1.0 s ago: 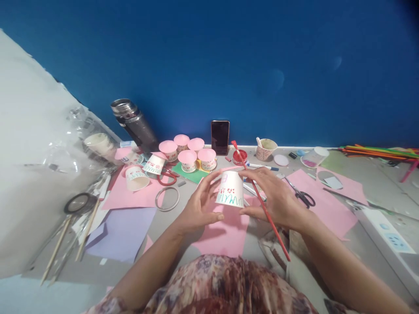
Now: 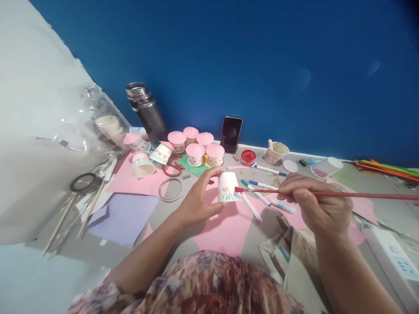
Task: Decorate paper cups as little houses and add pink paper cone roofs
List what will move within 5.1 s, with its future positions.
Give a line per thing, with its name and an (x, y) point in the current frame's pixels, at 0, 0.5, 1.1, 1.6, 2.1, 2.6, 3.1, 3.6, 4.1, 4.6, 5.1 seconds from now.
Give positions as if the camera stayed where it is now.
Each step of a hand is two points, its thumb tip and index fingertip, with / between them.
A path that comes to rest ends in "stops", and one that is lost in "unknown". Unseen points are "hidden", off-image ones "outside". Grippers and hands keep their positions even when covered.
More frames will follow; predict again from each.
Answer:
long red paintbrush: (327, 194) (329, 198) (334, 197) (336, 199) (336, 198) (340, 198) (340, 199) (343, 201) (343, 200) (346, 201) (347, 202)
left hand: (222, 203)/(224, 170) (223, 205)/(226, 172) (226, 205)/(226, 172) (227, 206)/(227, 173) (228, 207)/(227, 175) (227, 206)/(227, 173) (226, 206)/(226, 172) (226, 205)/(229, 172) (228, 206)/(229, 174) stops
right hand: (294, 189)/(281, 194) (283, 195)/(274, 201) (291, 193)/(279, 200) (292, 194)/(279, 200) (291, 193)/(279, 200) (300, 192)/(285, 200) (299, 193)/(284, 200) (303, 195)/(286, 200) (301, 196)/(286, 201) (304, 196)/(287, 201) (306, 196)/(290, 201)

